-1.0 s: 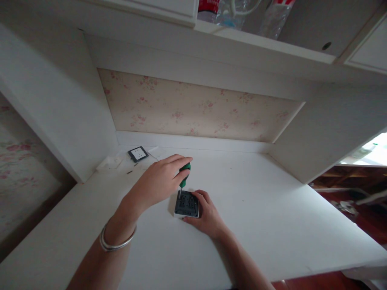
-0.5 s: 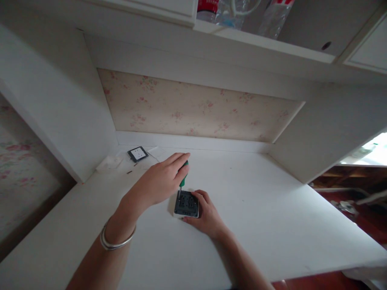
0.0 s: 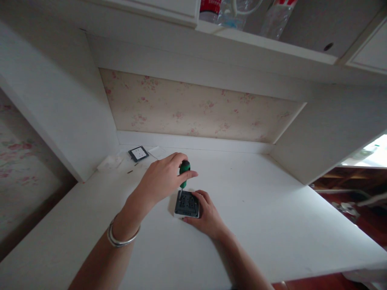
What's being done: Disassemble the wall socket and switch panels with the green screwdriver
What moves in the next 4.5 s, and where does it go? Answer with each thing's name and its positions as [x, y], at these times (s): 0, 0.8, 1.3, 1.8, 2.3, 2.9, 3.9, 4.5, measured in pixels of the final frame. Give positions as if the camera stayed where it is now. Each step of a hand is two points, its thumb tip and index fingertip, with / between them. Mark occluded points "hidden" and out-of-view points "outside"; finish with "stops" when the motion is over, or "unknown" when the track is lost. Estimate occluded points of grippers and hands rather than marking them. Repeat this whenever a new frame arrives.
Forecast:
green-handled screwdriver: [184, 177] [187, 175] [184, 177] [188, 173] [188, 177] [191, 180] [213, 211] [224, 219]
left hand: [196, 173]/[188, 165] [202, 171]/[205, 172] [189, 177]/[197, 165] [204, 171]/[199, 165] [198, 174]/[194, 163] [199, 173]/[207, 162] [230, 251]/[258, 251] [182, 203]/[185, 205]
right hand: [187, 220]/[192, 193] [187, 221]/[192, 193] [187, 221]/[192, 193] [187, 221]/[192, 193] [187, 221]/[192, 193] [187, 222]/[192, 193] [213, 227]/[211, 213] [217, 228]/[220, 215]

